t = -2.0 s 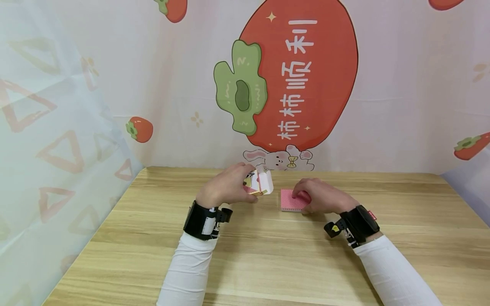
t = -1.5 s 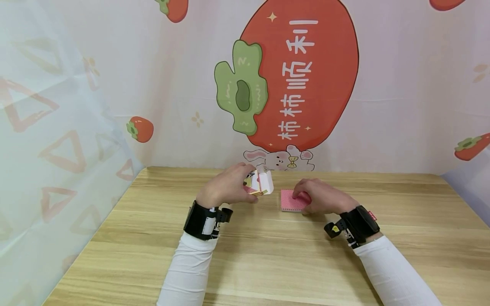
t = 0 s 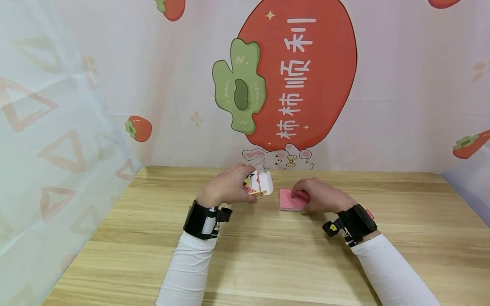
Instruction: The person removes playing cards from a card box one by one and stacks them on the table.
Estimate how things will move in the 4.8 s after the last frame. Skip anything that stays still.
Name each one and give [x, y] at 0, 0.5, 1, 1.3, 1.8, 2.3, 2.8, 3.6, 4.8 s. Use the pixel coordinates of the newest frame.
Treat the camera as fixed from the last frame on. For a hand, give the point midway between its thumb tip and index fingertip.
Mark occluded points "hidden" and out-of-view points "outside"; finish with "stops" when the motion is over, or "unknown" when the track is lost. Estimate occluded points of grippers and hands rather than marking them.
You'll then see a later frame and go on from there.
open playing card box: [255, 184] [256, 184] [256, 185] [256, 184] [258, 183] [261, 181] [263, 180] [269, 180] [267, 180]
left hand: [253, 187] [254, 188] [254, 189] [255, 188] [256, 186] [261, 185] [261, 184] [270, 183] [267, 182]
right hand: [292, 207] [292, 206] [290, 208] [288, 206] [283, 188] [273, 181] [271, 184] [275, 185] [279, 186]

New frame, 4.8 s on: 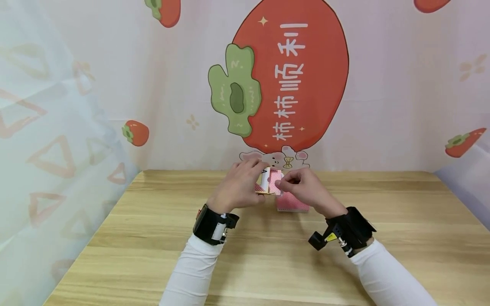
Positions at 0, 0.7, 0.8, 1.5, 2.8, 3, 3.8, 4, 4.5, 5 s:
open playing card box: [263, 181] [259, 182] [260, 182] [259, 182] [262, 186] [262, 186] [255, 184] stops
pink-backed playing card: [275, 181] [276, 182] [276, 182] [276, 182] [281, 187] [283, 187] [289, 181] [290, 177] [292, 178] [293, 181]
left hand: [263, 183] [259, 184] [259, 184] [260, 184] [265, 189] [264, 189] [252, 186] stops
right hand: [275, 187] [282, 186] [282, 185] [282, 182] [274, 195] [274, 197] [285, 188] [287, 184] [289, 184] [288, 188]

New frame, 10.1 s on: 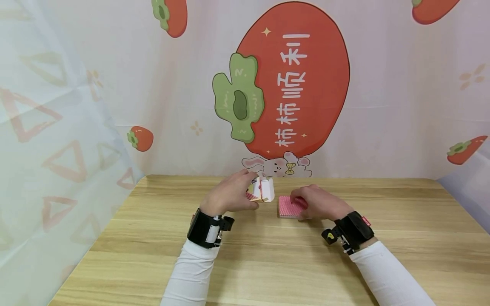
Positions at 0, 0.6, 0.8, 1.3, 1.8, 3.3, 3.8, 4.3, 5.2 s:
open playing card box: [258, 190] [258, 190] [259, 190] [259, 190] [261, 189] [267, 194] stops
left hand: [254, 192] [255, 193] [255, 194] [255, 194] [257, 192] [268, 199] stops
right hand: [290, 213] [291, 214] [290, 214] [288, 212] [281, 185] [275, 202] stops

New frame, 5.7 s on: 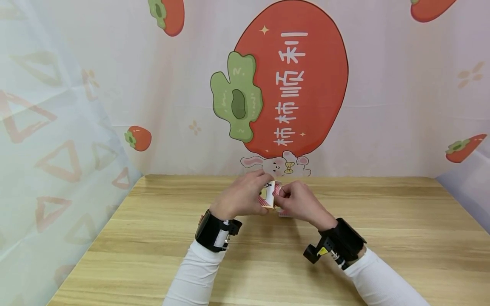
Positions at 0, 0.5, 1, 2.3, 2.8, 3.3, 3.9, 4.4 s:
open playing card box: [267, 194] [265, 193] [259, 189] stops
pink-backed playing card: [277, 192] [276, 192] [275, 190] [279, 192] [282, 194] [282, 194] [284, 192] [288, 192]
left hand: [267, 199] [265, 197] [260, 193] [259, 193] [260, 196] [260, 196] [259, 194] [258, 191]
right hand: [275, 204] [275, 202] [277, 198] [284, 179] [272, 196] [272, 199] [275, 203] [283, 202]

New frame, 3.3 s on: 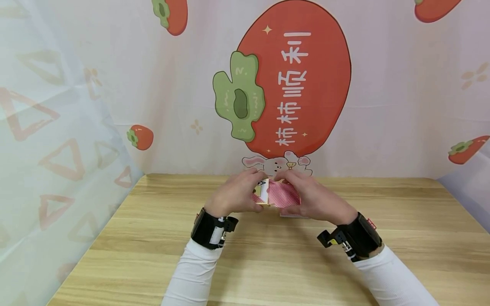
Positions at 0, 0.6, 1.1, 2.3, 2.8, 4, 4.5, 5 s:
pink-backed playing card: [284, 194] [286, 192] [289, 192] [299, 189] [299, 193] [294, 202] stops
right hand: [274, 199] [276, 202] [285, 201] [296, 197] [297, 200] [293, 211] stops

